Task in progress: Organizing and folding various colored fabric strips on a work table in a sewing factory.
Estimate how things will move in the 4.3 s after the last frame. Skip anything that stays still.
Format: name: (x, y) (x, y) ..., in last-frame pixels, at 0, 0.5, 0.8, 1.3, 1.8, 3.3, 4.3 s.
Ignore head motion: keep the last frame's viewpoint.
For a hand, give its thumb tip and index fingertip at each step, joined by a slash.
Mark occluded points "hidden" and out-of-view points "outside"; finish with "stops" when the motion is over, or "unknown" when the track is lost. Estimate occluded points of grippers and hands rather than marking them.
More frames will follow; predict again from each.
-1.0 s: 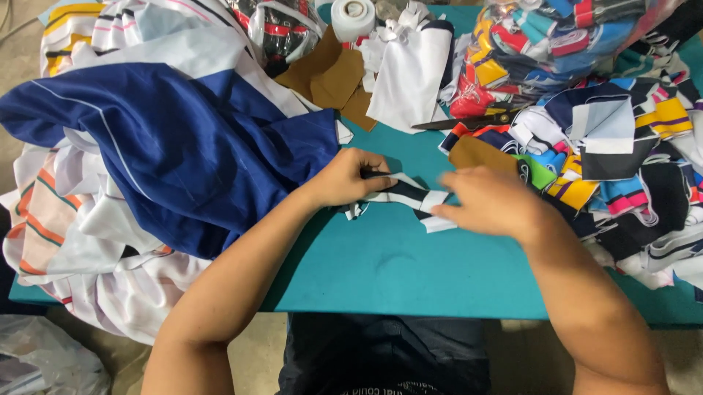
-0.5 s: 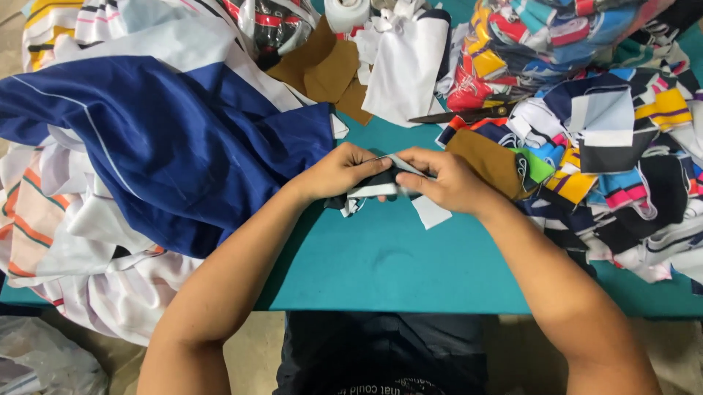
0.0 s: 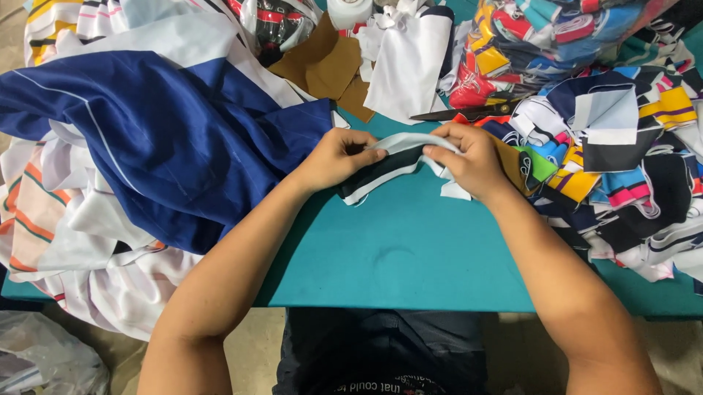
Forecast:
black, white and grey striped fabric strip: (393, 161) (409, 152) (418, 152) (410, 150) (401, 143) (423, 138) (410, 147)
left hand: (382, 154)/(384, 162) (363, 152)/(378, 143) (390, 171)/(388, 167) (376, 167)/(365, 156) (339, 148)/(339, 144) (376, 164)/(372, 143) (390, 150)/(400, 132)
right hand: (427, 148)/(427, 147) (459, 124)/(455, 132) (456, 121)/(453, 135) (454, 125)/(448, 131) (441, 152)/(433, 147) (478, 111)/(479, 102) (394, 158)/(394, 166)

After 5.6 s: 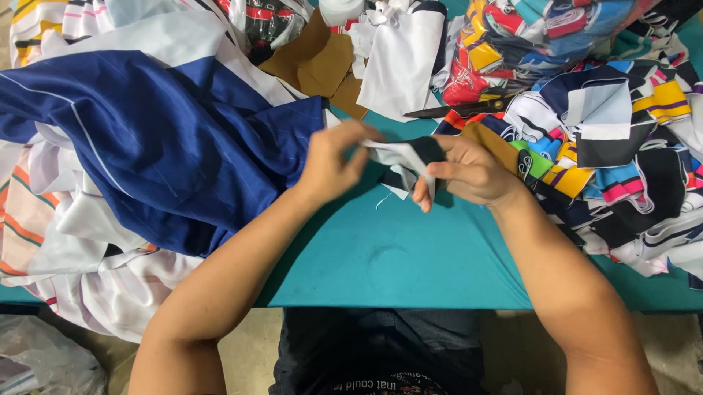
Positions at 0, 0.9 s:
left hand: (369, 148)/(382, 142) (385, 157)/(377, 152)
right hand: (427, 169)/(417, 173) (439, 146)/(416, 135)

